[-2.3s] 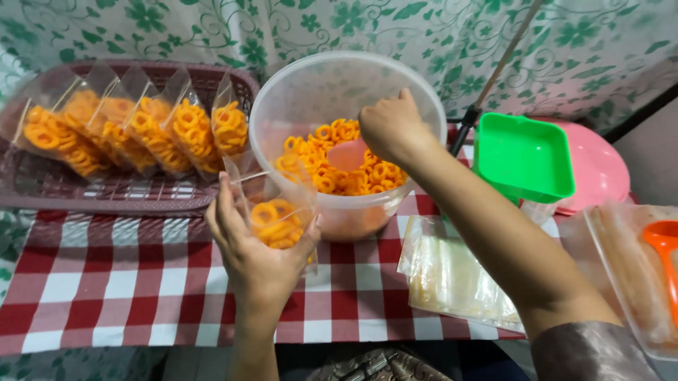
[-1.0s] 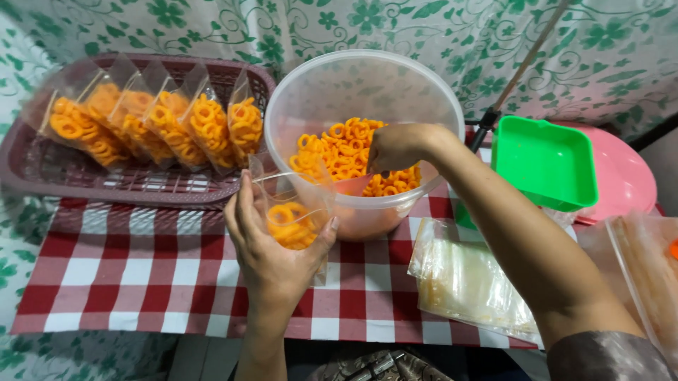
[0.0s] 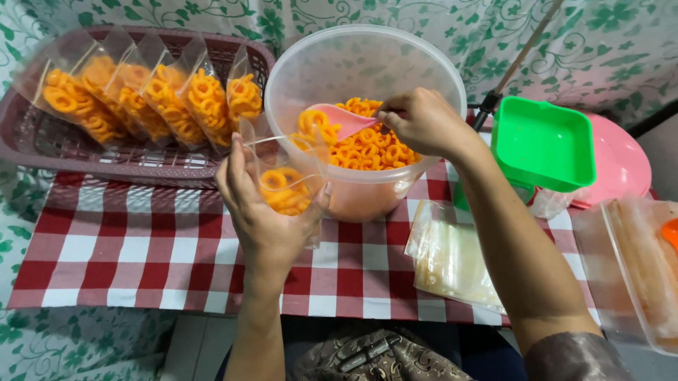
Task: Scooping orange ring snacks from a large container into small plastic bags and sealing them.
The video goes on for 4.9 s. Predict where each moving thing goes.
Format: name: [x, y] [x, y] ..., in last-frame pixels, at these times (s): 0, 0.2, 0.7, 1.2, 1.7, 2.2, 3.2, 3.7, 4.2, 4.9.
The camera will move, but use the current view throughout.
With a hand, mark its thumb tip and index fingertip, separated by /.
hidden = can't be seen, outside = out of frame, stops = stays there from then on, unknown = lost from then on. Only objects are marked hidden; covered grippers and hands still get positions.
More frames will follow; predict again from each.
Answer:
pink plastic spoon: [350, 121] [350, 118] [351, 114] [352, 111] [355, 92] [315, 123] [345, 134] [341, 122] [346, 137] [337, 146]
left hand: [328, 189]/[232, 141] [330, 187]/[236, 141] [331, 191]/[240, 146] [331, 197]/[242, 151] [323, 193]/[234, 151] [325, 191]/[234, 148] [319, 184]/[225, 140] [323, 182]/[228, 139] [320, 185]/[225, 142] [325, 189]/[232, 142]
right hand: [386, 114]/[377, 117] [387, 112]/[376, 117] [389, 107]/[378, 112] [388, 104]/[378, 108] [393, 86]/[384, 95] [352, 112]/[347, 110] [365, 102]/[368, 107] [359, 94]/[359, 103] [358, 115]/[362, 120] [361, 119]/[364, 125]

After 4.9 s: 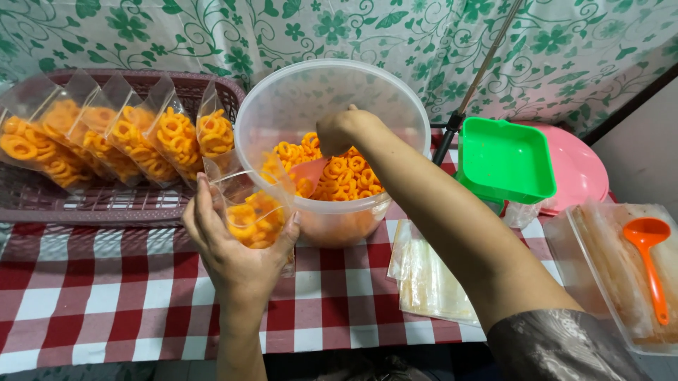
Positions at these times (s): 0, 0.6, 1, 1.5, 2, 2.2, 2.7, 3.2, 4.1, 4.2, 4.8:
pink plastic spoon: [310, 173] [302, 167] [297, 154] [315, 125] [269, 146] [273, 95] [316, 163] [321, 181] [326, 166] [327, 164] [318, 148]
clear zip bag of orange ring snacks: [254, 215] [250, 215] [234, 223] [252, 221] [255, 217] [250, 217] [237, 224] [240, 222] [247, 222] [252, 221] [258, 223]
left hand: [297, 219]/[199, 180] [290, 217]/[192, 185] [277, 219]/[171, 189] [294, 224]/[198, 184] [303, 221]/[199, 185] [296, 217]/[191, 193] [280, 227]/[184, 202] [281, 229]/[190, 198] [286, 224]/[191, 192] [291, 224]/[197, 191] [298, 230]/[202, 194]
right hand: [332, 145]/[336, 150] [321, 153]/[337, 156] [321, 136]/[327, 143] [349, 102]/[351, 114] [321, 122]/[305, 113] [319, 80]/[315, 76] [351, 139]/[349, 151] [332, 165]/[336, 167] [348, 136]/[354, 156] [353, 136]/[354, 154] [353, 125]/[346, 142]

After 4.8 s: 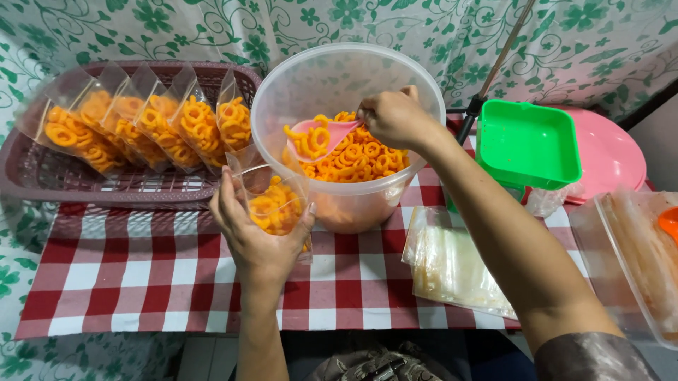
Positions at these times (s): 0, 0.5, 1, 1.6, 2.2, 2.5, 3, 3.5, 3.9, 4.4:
pink plastic spoon: [335, 132] [335, 96] [323, 77] [294, 94] [310, 57] [357, 158] [360, 169] [354, 153] [340, 131] [345, 155]
clear zip bag of orange ring snacks: [274, 202] [274, 202] [278, 173] [278, 156] [259, 168] [259, 194] [275, 206] [271, 200] [255, 182] [256, 169]
left hand: [312, 210]/[223, 174] [311, 210]/[225, 166] [316, 175]/[224, 121] [326, 146]/[222, 97] [300, 170]/[196, 131] [299, 202]/[201, 161] [314, 215]/[224, 178] [309, 208]/[217, 170] [294, 192]/[197, 151] [296, 177]/[200, 135]
right hand: [369, 108]/[363, 126] [386, 73]/[371, 89] [383, 45]/[373, 70] [323, 64]/[332, 61] [351, 48]/[353, 50] [385, 128]/[381, 143] [389, 141]/[385, 153] [390, 128]/[382, 147] [367, 104]/[368, 112] [364, 134]/[366, 138]

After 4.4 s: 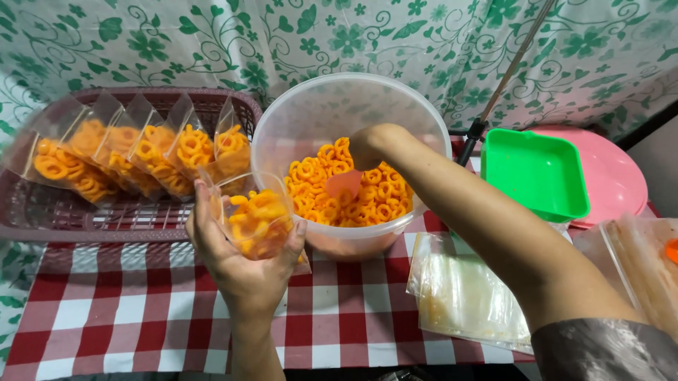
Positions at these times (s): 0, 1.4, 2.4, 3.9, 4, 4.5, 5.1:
pink plastic spoon: [345, 183] [351, 196] [351, 136] [307, 114] [308, 101] [354, 166] [342, 145]
clear zip bag of orange ring snacks: [257, 219] [259, 228] [268, 227] [282, 206] [279, 207] [249, 231] [249, 232]
left hand: [300, 225]/[198, 186] [302, 233]/[195, 192] [310, 232]/[204, 193] [320, 205]/[219, 163] [317, 206]/[212, 168] [284, 230]/[169, 203] [289, 236]/[184, 204]
right hand: [365, 162]/[366, 166] [375, 171]/[369, 180] [377, 134]/[378, 137] [350, 90]/[367, 90] [358, 81]/[368, 83] [395, 132]/[394, 149] [358, 117]/[371, 125]

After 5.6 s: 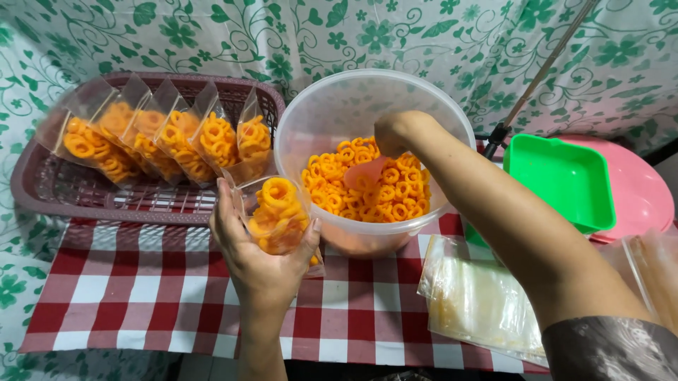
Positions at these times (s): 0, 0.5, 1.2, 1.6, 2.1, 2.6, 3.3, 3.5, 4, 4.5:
pink plastic spoon: [367, 173] [366, 199] [356, 200] [356, 193] [353, 167] [367, 148] [377, 122] [378, 112] [369, 108] [334, 127]
clear zip bag of orange ring snacks: [279, 216] [277, 221] [280, 220] [277, 224] [271, 228] [293, 223] [313, 233] [317, 232] [302, 235] [291, 215]
left hand: [318, 225]/[219, 185] [317, 232]/[218, 190] [319, 228]/[219, 188] [316, 230]/[216, 190] [311, 233]/[212, 196] [332, 228]/[239, 182] [353, 238]/[261, 185] [357, 239]/[265, 187] [340, 238]/[249, 188] [329, 219]/[243, 164]
right hand: [396, 149]/[396, 155] [389, 182]/[380, 188] [371, 181]/[370, 184] [373, 171]/[372, 179] [374, 152]/[371, 155] [397, 125]/[391, 137] [423, 105]/[409, 120] [438, 98]/[417, 116] [412, 90]/[408, 112] [383, 105]/[379, 127]

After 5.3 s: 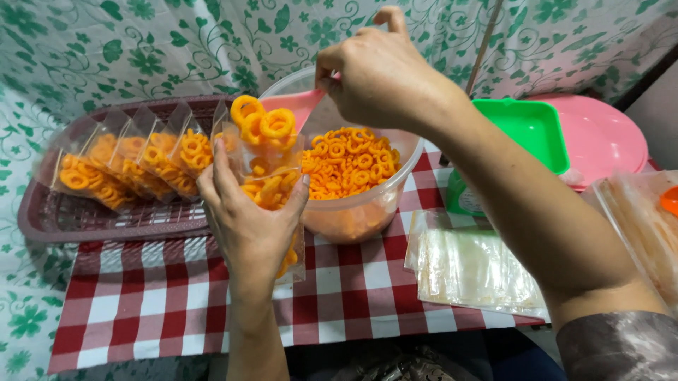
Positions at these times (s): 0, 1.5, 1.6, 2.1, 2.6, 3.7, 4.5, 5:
pink plastic spoon: [297, 106] [261, 140] [263, 136] [272, 106] [289, 143] [302, 126] [390, 174] hidden
clear zip bag of orange ring snacks: [270, 193] [259, 198] [259, 198] [268, 199] [272, 201] [273, 213] [214, 204] [231, 170]
left hand: [304, 181]/[215, 141] [303, 202]/[203, 167] [303, 203]/[204, 166] [305, 208]/[210, 169] [311, 208]/[221, 167] [308, 216]/[215, 175] [254, 215]/[129, 169] [285, 185]/[141, 121]
right hand: [332, 77]/[333, 95] [286, 103]/[300, 121] [285, 101]/[295, 109] [316, 74]/[319, 80] [318, 113]/[323, 116] [334, 112]/[332, 113] [390, 152]/[382, 157] [367, 150]/[387, 161]

